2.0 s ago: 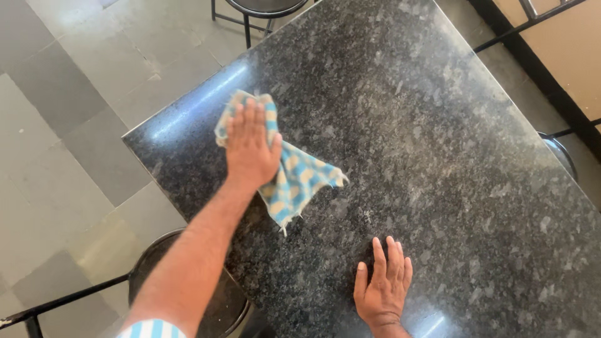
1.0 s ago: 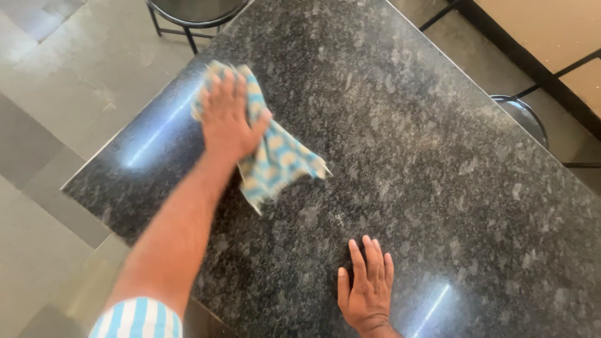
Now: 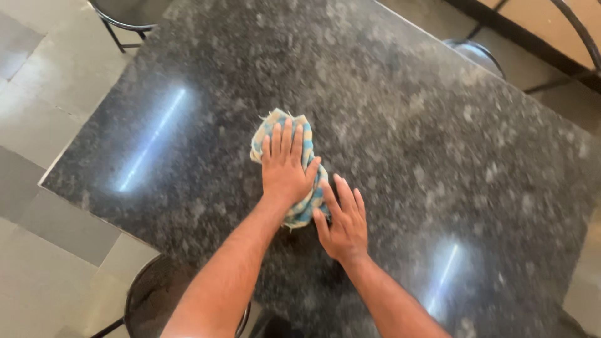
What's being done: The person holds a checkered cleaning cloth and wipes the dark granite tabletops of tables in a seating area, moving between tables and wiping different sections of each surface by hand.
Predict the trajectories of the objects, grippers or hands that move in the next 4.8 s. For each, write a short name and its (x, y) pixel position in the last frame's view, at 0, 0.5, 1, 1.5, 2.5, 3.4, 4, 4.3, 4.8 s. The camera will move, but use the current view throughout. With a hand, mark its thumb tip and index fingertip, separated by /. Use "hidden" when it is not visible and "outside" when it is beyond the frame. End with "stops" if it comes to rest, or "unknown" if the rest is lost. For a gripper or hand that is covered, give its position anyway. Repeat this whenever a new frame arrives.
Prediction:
blue and cream checkered cloth: (289, 167) (366, 267) (442, 294) (514, 278) outside outside (539, 288) outside outside
left hand: (318, 159)/(297, 126) (373, 286)/(354, 242) (371, 232)/(351, 200) (367, 234)/(349, 202) (365, 233)/(349, 201) (366, 232)/(350, 201) (362, 231)/(345, 200) (364, 232)/(359, 202) (482, 277)/(477, 233)
right hand: (318, 210)/(326, 183) (408, 284)/(409, 266) (446, 285)/(472, 281) (492, 269)/(519, 257) (491, 326)/(538, 325) outside (524, 272)/(563, 275) outside (505, 328)/(551, 331)

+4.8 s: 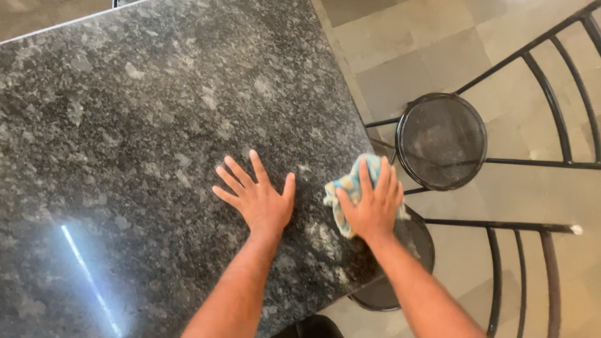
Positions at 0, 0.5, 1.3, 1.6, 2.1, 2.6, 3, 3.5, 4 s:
blue and cream checkered cloth: (362, 192) (312, 59) (391, 242) (348, 268) (333, 131) (284, 10) (200, 16) (271, 124) (396, 251)
left hand: (291, 175)/(250, 151) (290, 179)/(248, 153) (289, 171)/(247, 147) (283, 170)/(246, 148) (284, 175)/(248, 152) (288, 179)/(246, 154) (288, 179)/(246, 155) (269, 175)/(248, 160) (284, 176)/(260, 159)
right hand: (339, 191)/(363, 159) (296, 55)/(315, 23) (382, 234)/(399, 212) (324, 271)/(334, 241) (309, 131)/(320, 99) (262, 5)/outside (172, 18)/outside (251, 142)/(243, 112) (385, 246)/(401, 226)

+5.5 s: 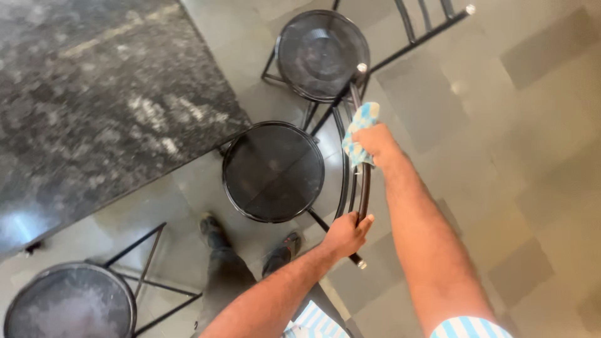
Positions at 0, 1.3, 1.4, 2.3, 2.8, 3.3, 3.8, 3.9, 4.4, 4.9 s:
blue and cream checkered cloth: (361, 133) (140, 310) outside (53, 314) (27, 208) outside outside outside outside outside
black metal chair with round seat: (273, 172) (237, 169) (237, 169) (237, 169) (237, 169) (237, 169) (237, 169) (237, 169) (237, 169) hidden
black metal chair with round seat: (70, 315) (70, 315) (70, 315) (37, 282) (49, 264) (40, 272) (24, 285) stops
left hand: (371, 220)/(361, 233) outside outside outside outside outside outside outside outside outside
right hand: (353, 136)/(352, 131) (140, 317)/(137, 290) outside (38, 333)/(49, 333) (43, 224)/(22, 191) outside outside outside outside outside

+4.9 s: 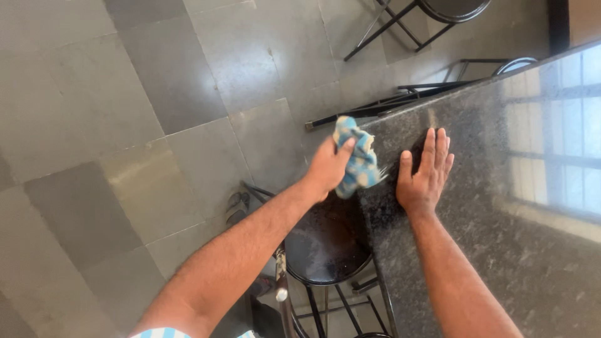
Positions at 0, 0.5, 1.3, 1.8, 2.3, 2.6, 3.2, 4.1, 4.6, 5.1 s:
blue and cream checkered cloth: (357, 158) (376, 126) (389, 119) (400, 114) (388, 121) (401, 118) (413, 120) (457, 97) (491, 87) (521, 74)
left hand: (351, 139)/(356, 139) (385, 129)/(384, 109) (405, 117)/(396, 106) (418, 106)/(400, 106) (410, 117)/(393, 109) (424, 114)/(411, 105) (433, 119)/(427, 107) (466, 106)/(471, 86) (508, 93)/(511, 77) (529, 75)/(534, 69)
right hand: (406, 154)/(432, 132) (405, 155)/(433, 131) (401, 157)/(431, 132) (402, 155)/(433, 131) (403, 156)/(432, 132) (405, 156)/(435, 132) (402, 161)/(431, 139) (402, 160)/(428, 138) (533, 99)/(556, 99) (534, 97)/(554, 100)

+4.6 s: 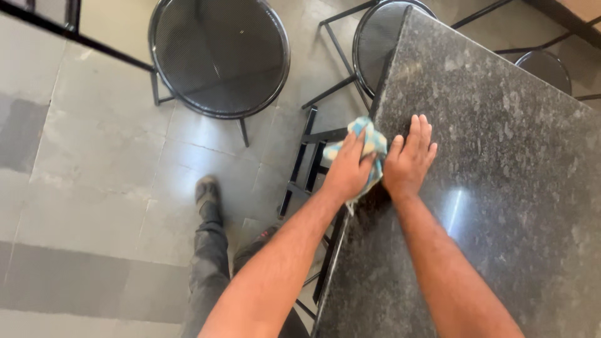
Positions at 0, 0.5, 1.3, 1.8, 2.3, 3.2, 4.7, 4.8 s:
blue and cream checkered cloth: (359, 157) (368, 135) (387, 68) (378, 100) (384, 107) (393, 73) (330, 309) (338, 306)
left hand: (375, 153)/(364, 127) (374, 132)/(372, 110) (392, 63)/(392, 53) (384, 110)/(380, 83) (391, 131)/(397, 103) (398, 98)/(410, 79) outside outside
right hand: (398, 140)/(416, 118) (397, 141)/(415, 119) (397, 146)/(415, 124) (397, 147)/(416, 125) (399, 147)/(416, 125) (404, 150)/(417, 127) outside/(349, 329) outside/(362, 333)

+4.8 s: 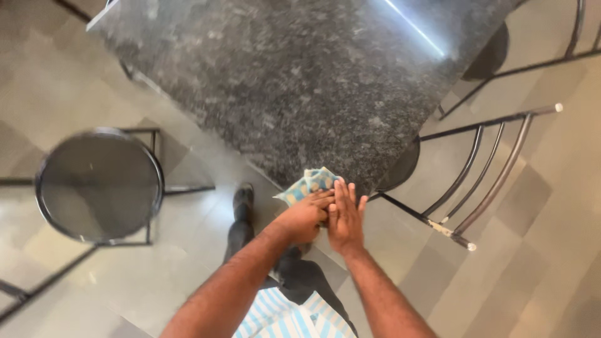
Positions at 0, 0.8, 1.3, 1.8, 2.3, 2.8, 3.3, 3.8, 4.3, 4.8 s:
blue and cream checkered cloth: (311, 191) (326, 194) (384, 143) (428, 84) (376, 124) (345, 193) (376, 157) (424, 85) (389, 81) (376, 137)
left hand: (321, 226)/(336, 215) (348, 147)/(357, 124) (355, 145)/(358, 122) (354, 144)/(354, 120) (351, 142)/(357, 118) (349, 145)/(354, 123) (350, 146)/(354, 124) (351, 142)/(354, 121) (352, 139)/(354, 119) (338, 130)/(347, 114)
right hand: (331, 205)/(338, 183) (338, 184)/(371, 201) (411, 126)/(412, 144) (435, 61)/(464, 59) (370, 115)/(394, 99) (354, 189)/(379, 196) (380, 143)/(413, 146) (430, 66)/(460, 64) (382, 70)/(411, 50) (371, 131)/(393, 117)

